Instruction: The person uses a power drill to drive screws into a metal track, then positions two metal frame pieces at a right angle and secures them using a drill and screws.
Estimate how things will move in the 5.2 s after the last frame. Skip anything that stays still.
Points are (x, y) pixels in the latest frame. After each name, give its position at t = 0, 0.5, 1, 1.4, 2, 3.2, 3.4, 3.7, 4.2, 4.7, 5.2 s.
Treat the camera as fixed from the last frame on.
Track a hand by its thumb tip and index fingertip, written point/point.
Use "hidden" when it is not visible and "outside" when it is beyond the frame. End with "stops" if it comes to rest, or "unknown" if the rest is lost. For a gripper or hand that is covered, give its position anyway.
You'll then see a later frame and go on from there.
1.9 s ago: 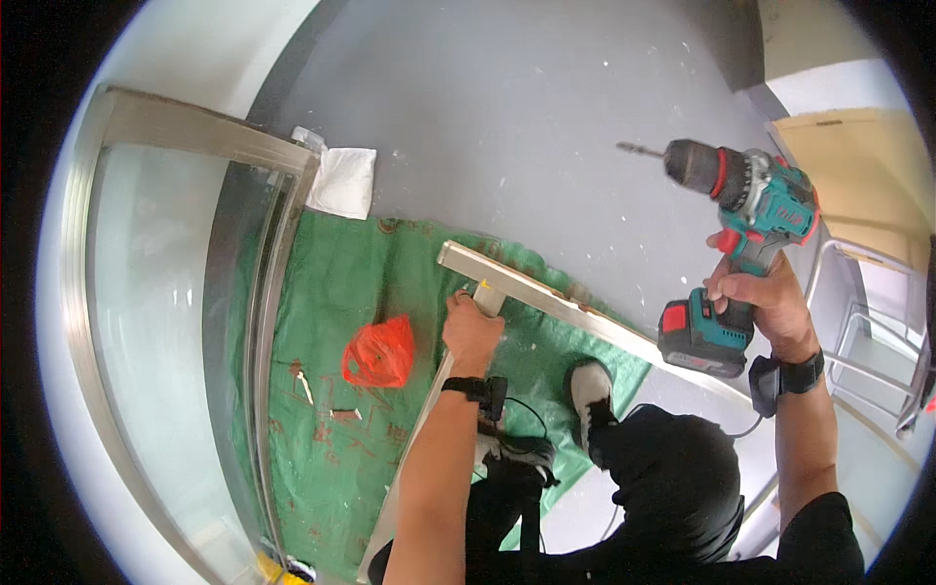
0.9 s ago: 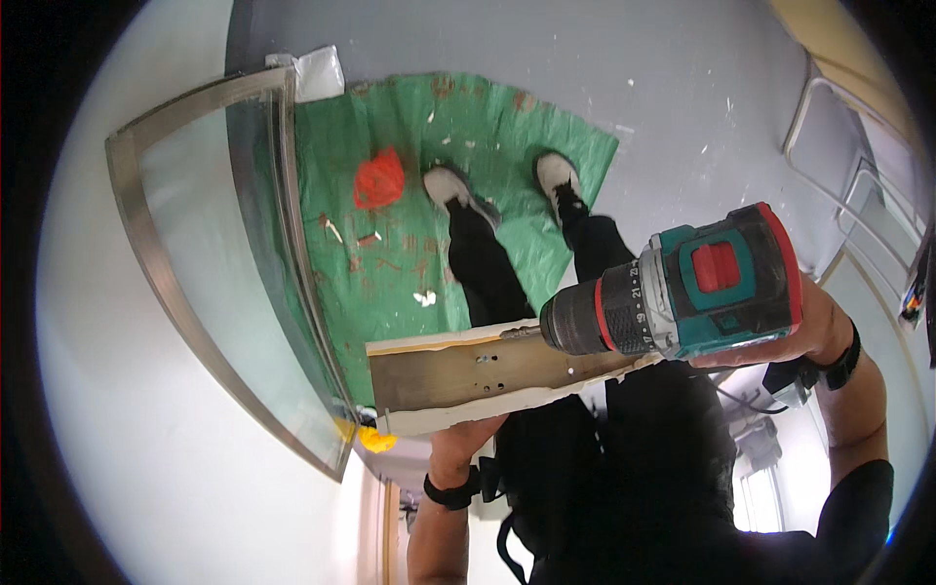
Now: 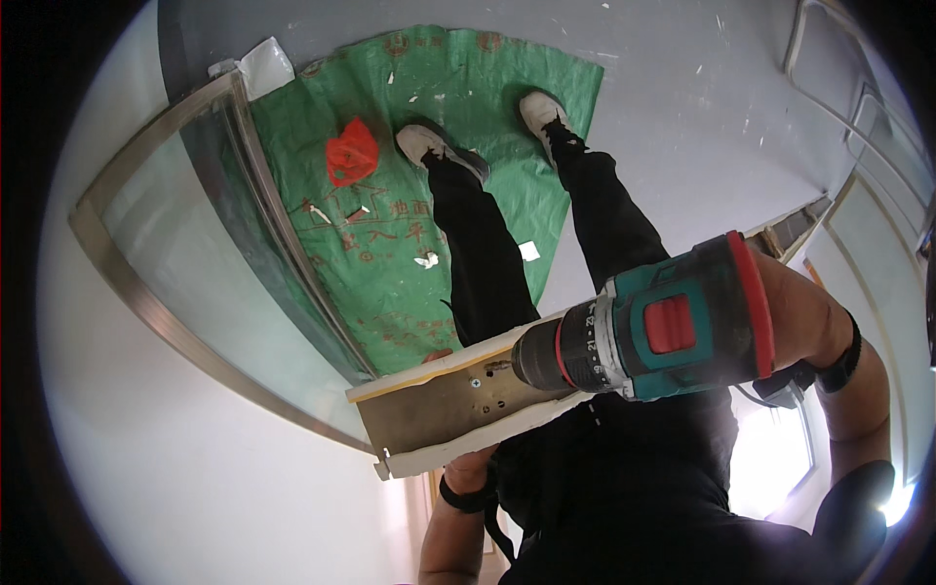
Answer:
teal and red cordless drill: (658, 331) (663, 317) (653, 328) (660, 329) (627, 356) (622, 375) (603, 403) (591, 362) (589, 362) (581, 383) (593, 388)
metal track frame: (468, 398) (461, 401) (461, 403) (455, 404) (467, 392) (478, 387) (480, 385) (481, 385) (489, 384) stops
left hand: (507, 402)/(457, 365) (484, 390)/(446, 366) (481, 398)/(451, 362) (472, 401)/(449, 361) (483, 397)/(471, 353) (490, 389)/(479, 358) (496, 391)/(483, 360) (499, 395)/(485, 361) (501, 395)/(489, 360) stops
right hand: (703, 397)/(666, 311) (709, 397)/(663, 278) (702, 403)/(651, 294) (706, 399)/(668, 306) (666, 402)/(658, 347) (670, 428)/(649, 358) (654, 423)/(625, 363) (661, 391)/(659, 342) (648, 410)/(639, 358) (642, 457)/(626, 391) (651, 440)/(628, 376)

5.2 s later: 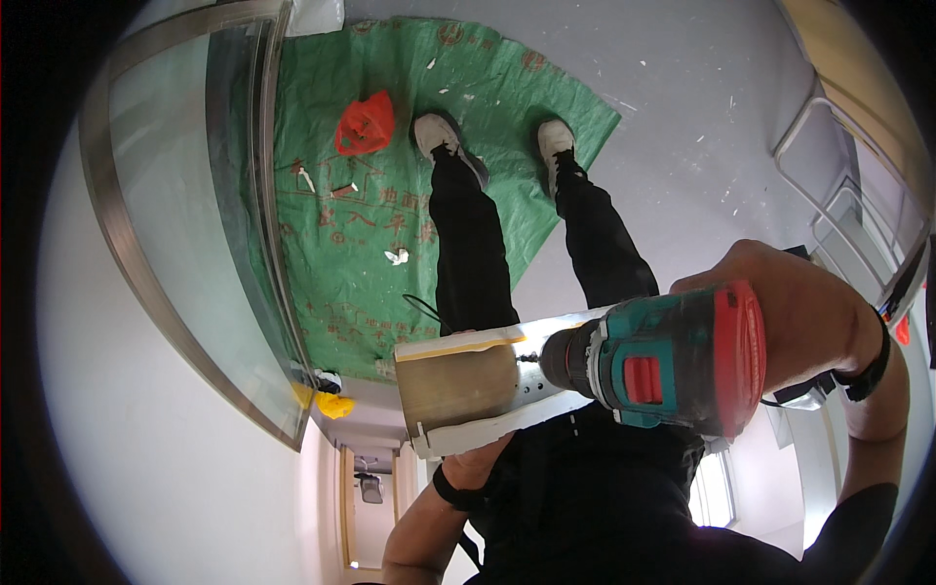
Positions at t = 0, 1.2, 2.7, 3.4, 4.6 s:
teal and red cordless drill: (661, 363) (648, 338) (659, 138) (571, 86) (580, 69)
metal track frame: (488, 380) (484, 376) (536, 246) (550, 170) (577, 132)
red plastic bag: (366, 126) (366, 126) (366, 126) (366, 126) (387, 115)
small green perforated holder: hidden hidden (331, 159) (331, 159) (379, 121)
left hand: (504, 395)/(488, 363) (514, 387)/(497, 356) (516, 290)/(482, 255) (526, 227)/(475, 176) (374, 127)/(372, 125)
right hand: (714, 401)/(691, 352) (692, 374)/(680, 334) (657, 187)/(640, 153) (594, 123)/(579, 122) (597, 116)/(582, 94)

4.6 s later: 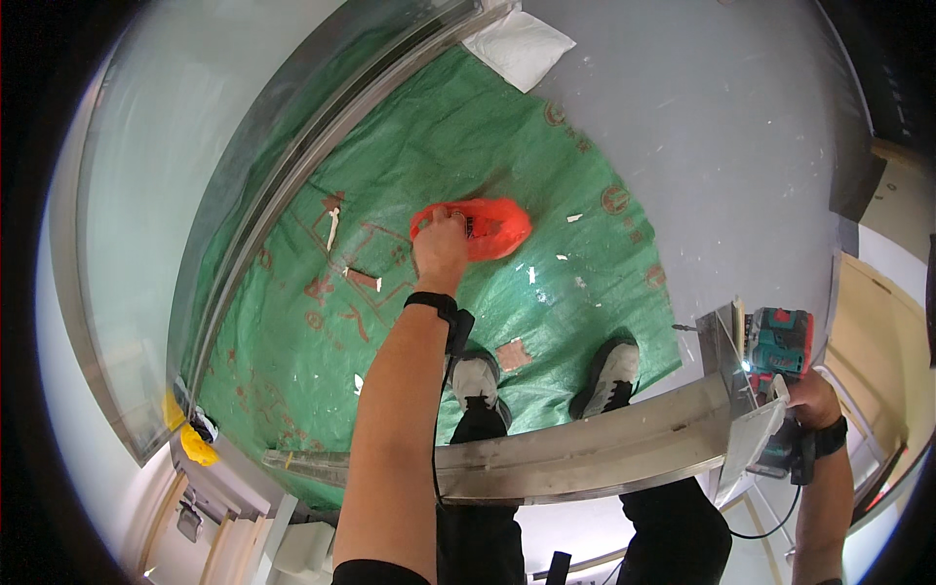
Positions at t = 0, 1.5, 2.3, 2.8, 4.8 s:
teal and red cordless drill: (780, 351) (783, 321) (778, 321) (782, 327) (765, 533)
metal track frame: (739, 409) (753, 379) (745, 378) (751, 384) outside
red plastic bag: (483, 228) (474, 246) (447, 245) (444, 260) (444, 260)
small green perforated holder: (467, 227) (390, 287) stops
left hand: (457, 231)/(454, 225) (461, 288)/(460, 270) (426, 247)/(420, 248) (427, 265)/(428, 255) (631, 553)/(631, 540)
right hand: (777, 409)/(757, 371) (771, 384)/(767, 352) (772, 384)/(756, 352) (773, 391)/(761, 361) outside/(743, 566)

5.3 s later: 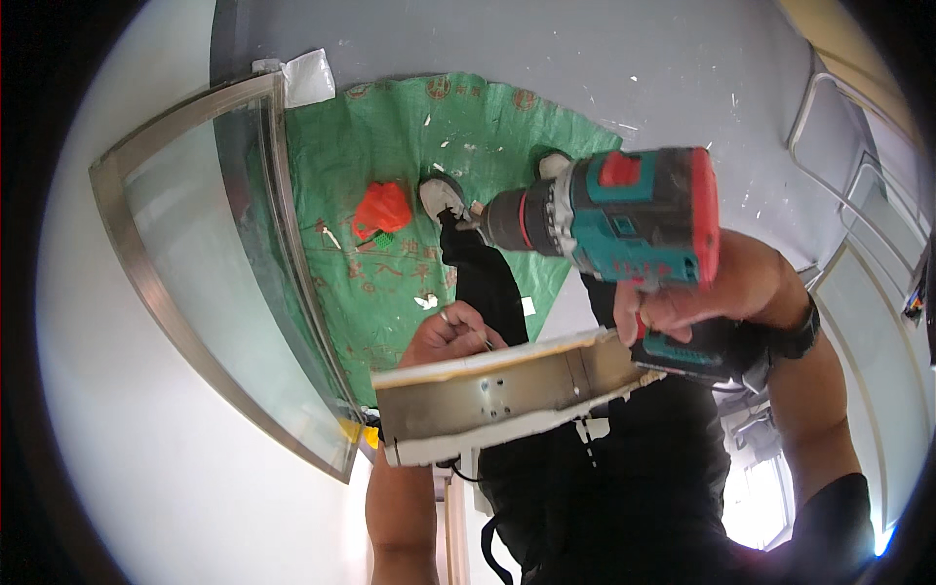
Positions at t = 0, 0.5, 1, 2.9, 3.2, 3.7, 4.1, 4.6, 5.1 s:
teal and red cordless drill: (629, 216) (598, 242) (567, 273) (564, 237) (609, 236) (674, 339) (659, 373) (638, 381) (634, 387)
metal track frame: (519, 392) (517, 391) (517, 392) (506, 390) (511, 375) (476, 386) (507, 377) stops
small silver screw: (487, 344) (484, 335) (463, 314) (446, 283) (459, 276) (491, 355) (500, 377) (491, 383) (491, 383)
left hand: (477, 333)/(475, 336) (483, 337)/(486, 337) (467, 328)/(468, 341) (426, 303)/(462, 321) (410, 377)/(429, 345) (481, 430)/(470, 376) (499, 426)/(482, 381) (495, 432)/(480, 393) (489, 429)/(481, 397)
right hand: (641, 329)/(629, 305) (631, 331)/(604, 275) (597, 334)/(607, 317) (582, 306)/(596, 306) (636, 307)/(624, 281) (692, 423)/(654, 348) (695, 446)/(654, 377) (673, 443)/(649, 397) (676, 447)/(649, 403)

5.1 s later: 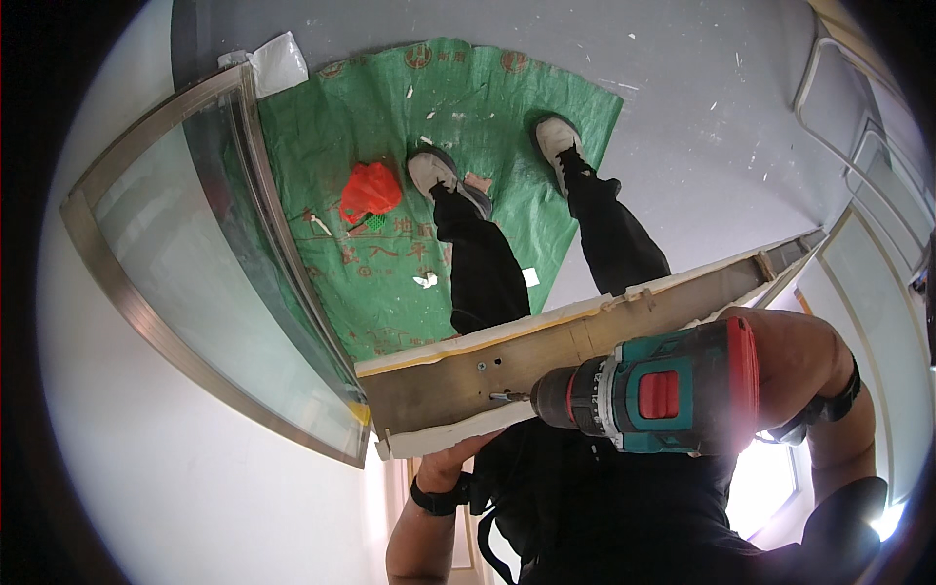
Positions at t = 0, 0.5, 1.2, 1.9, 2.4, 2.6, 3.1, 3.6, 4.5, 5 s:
teal and red cordless drill: (661, 392) (616, 428) (596, 407) (614, 427) (627, 401) (628, 406) (620, 408) (622, 402) (597, 384) (744, 81)
metal track frame: (509, 369) (470, 379) (467, 379) (506, 356) (511, 359) (516, 356) (515, 362) (519, 362) (498, 352) (540, 217)
small silver screw: (500, 395) (485, 399) (458, 406) (474, 395) (478, 395) (479, 395) (484, 391) (488, 390) (480, 392) hidden
left hand: (500, 423)/(489, 391) (507, 424)/(505, 393) (507, 433)/(518, 407) (520, 412)/(529, 393) (519, 421)/(524, 398) (529, 414)/(518, 391) (521, 426)/(523, 405) (524, 429)/(530, 403) (519, 382)/(509, 370) (489, 257)/(455, 212)
right hand: (706, 459)/(678, 410) (694, 504)/(654, 452) (631, 495)/(607, 434) (659, 494)/(611, 410) (674, 457)/(631, 386) (670, 471)/(627, 383) (666, 450)/(642, 378) (669, 430)/(626, 361) (650, 406)/(615, 355) (737, 170)/(732, 96)

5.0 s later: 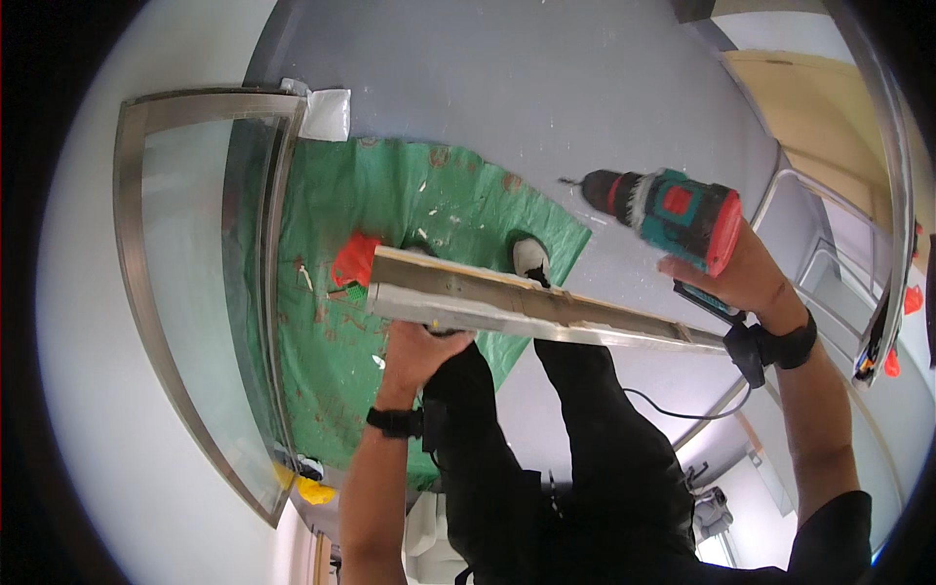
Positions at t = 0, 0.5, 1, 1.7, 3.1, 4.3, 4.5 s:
teal and red cordless drill: (676, 216) (672, 210) (589, 146) (575, 279) (751, 462) (724, 518) (685, 513)
metal track frame: (519, 304) (513, 200) (502, 201) stops
left hand: (470, 332)/(450, 291) (463, 201)/(446, 189) (452, 197)/(424, 176) (473, 377)/(451, 354) (658, 542)/(640, 521) (709, 526)/(719, 496) (677, 504)/(685, 471)
right hand: (663, 275)/(666, 226) (653, 240)/(660, 222) (575, 172)/(581, 158) (602, 327)/(584, 284) (742, 480)/(759, 452) (700, 534)/(719, 513) (673, 527)/(670, 520)

